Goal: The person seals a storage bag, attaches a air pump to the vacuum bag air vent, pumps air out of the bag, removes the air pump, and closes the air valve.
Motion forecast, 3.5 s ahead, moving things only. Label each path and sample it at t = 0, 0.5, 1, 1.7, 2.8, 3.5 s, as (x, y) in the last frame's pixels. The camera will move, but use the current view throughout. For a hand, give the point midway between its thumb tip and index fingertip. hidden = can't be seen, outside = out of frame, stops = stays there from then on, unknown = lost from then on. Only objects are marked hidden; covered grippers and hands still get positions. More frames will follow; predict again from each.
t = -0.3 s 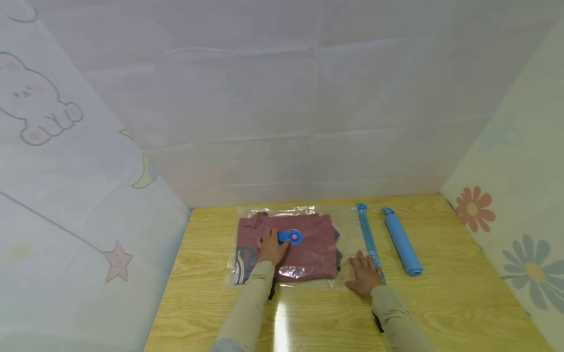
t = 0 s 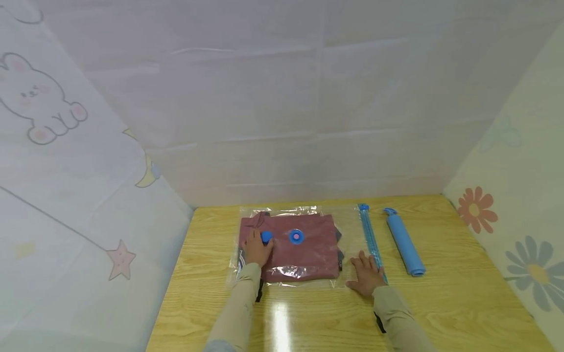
round blue valve cap: (266, 237) (236, 243) (220, 249) (217, 253) stops
left hand: (273, 237) (242, 244) (225, 250) (221, 254) (221, 254) (267, 249)

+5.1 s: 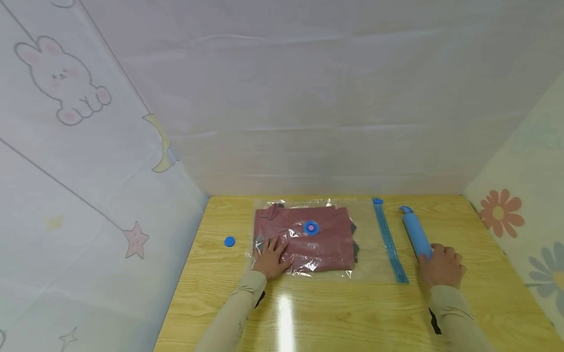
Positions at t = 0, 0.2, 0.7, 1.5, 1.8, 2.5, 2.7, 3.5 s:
blue hand air pump: (420, 242) (420, 241) (420, 241) (418, 240) (421, 239) (433, 225) (427, 223) (374, 210)
right hand: (436, 251) (440, 252) (440, 254) (438, 256) (441, 254) (428, 237) (412, 232) (371, 219)

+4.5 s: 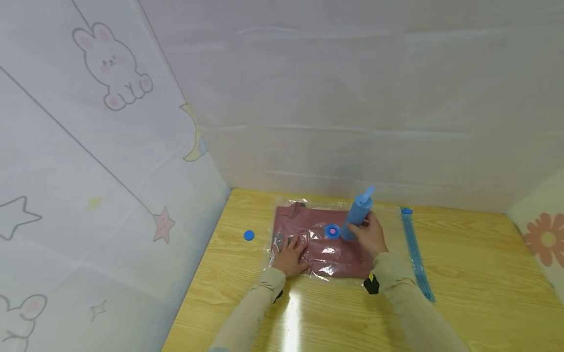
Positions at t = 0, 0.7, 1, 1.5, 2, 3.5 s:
blue hand air pump: (357, 215) (345, 218) (341, 218) stops
right hand: (362, 217) (351, 220) (350, 220) (348, 220) (349, 220) (354, 203)

